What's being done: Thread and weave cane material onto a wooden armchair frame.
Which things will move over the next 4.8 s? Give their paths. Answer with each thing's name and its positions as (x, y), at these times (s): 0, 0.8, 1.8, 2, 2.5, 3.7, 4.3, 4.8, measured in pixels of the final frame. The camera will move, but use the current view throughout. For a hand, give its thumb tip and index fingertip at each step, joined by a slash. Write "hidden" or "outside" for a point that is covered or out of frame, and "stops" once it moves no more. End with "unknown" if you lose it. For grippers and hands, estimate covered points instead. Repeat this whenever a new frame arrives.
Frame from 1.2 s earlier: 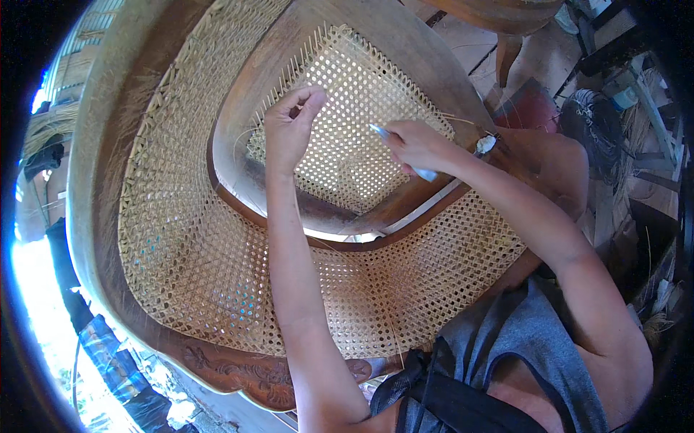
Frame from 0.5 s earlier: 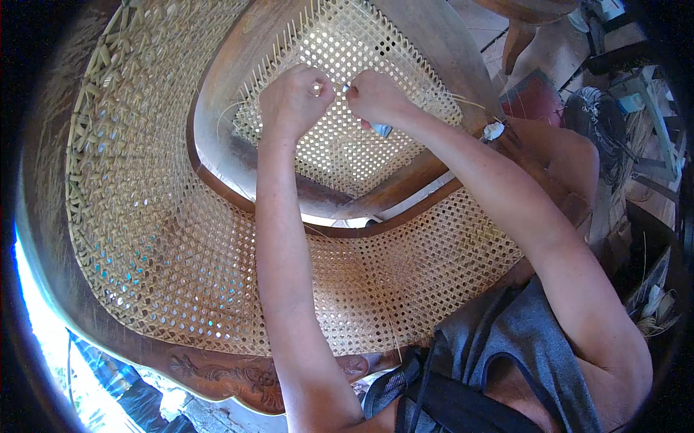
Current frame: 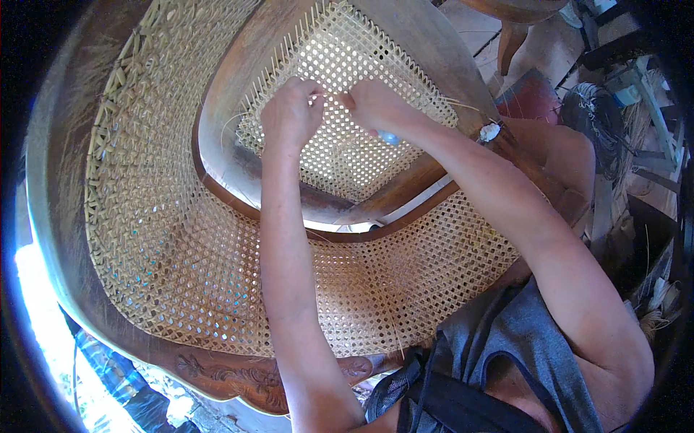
blue-handled weaving tool: (371, 122) (432, 112) (381, 123) (370, 121) (405, 126) (385, 122) (396, 124) (396, 113)
thin cane strand: (330, 94) (367, 98) (339, 98) (342, 96) (358, 97) (354, 95) (358, 96) (357, 104)
left hand: (322, 101)/(320, 93) (325, 107)/(325, 100) (331, 94)/(325, 93) (334, 95)/(329, 93) (341, 101)/(340, 93) (348, 94)/(342, 92) (351, 100)/(350, 92) (336, 104)/(337, 91)
right hand: (350, 103)/(360, 116) (413, 95)/(423, 94) (357, 104)/(371, 117) (351, 103)/(362, 114) (371, 97)/(389, 108) (367, 105)/(372, 121) (366, 100)/(385, 111) (382, 123)/(379, 119)

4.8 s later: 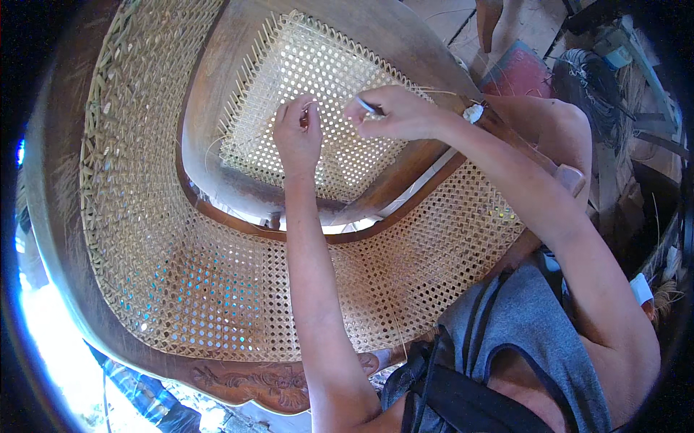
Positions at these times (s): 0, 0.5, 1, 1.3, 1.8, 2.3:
blue-handled weaving tool: (372, 109) (428, 106) (415, 127) (378, 120) (372, 116) (466, 115)
thin cane strand: (332, 106) (357, 93) (332, 87) (333, 95) (342, 96) (398, 87)
left hand: (313, 108)/(311, 96) (322, 103)/(320, 90) (325, 83)/(322, 83) (327, 95)/(318, 94) (333, 96)/(328, 96) (363, 94)/(364, 88)
right hand: (358, 122)/(355, 118) (411, 98)/(406, 93) (384, 120)/(402, 121) (363, 111)/(367, 117) (346, 104)/(361, 117) (430, 83)/(448, 97)

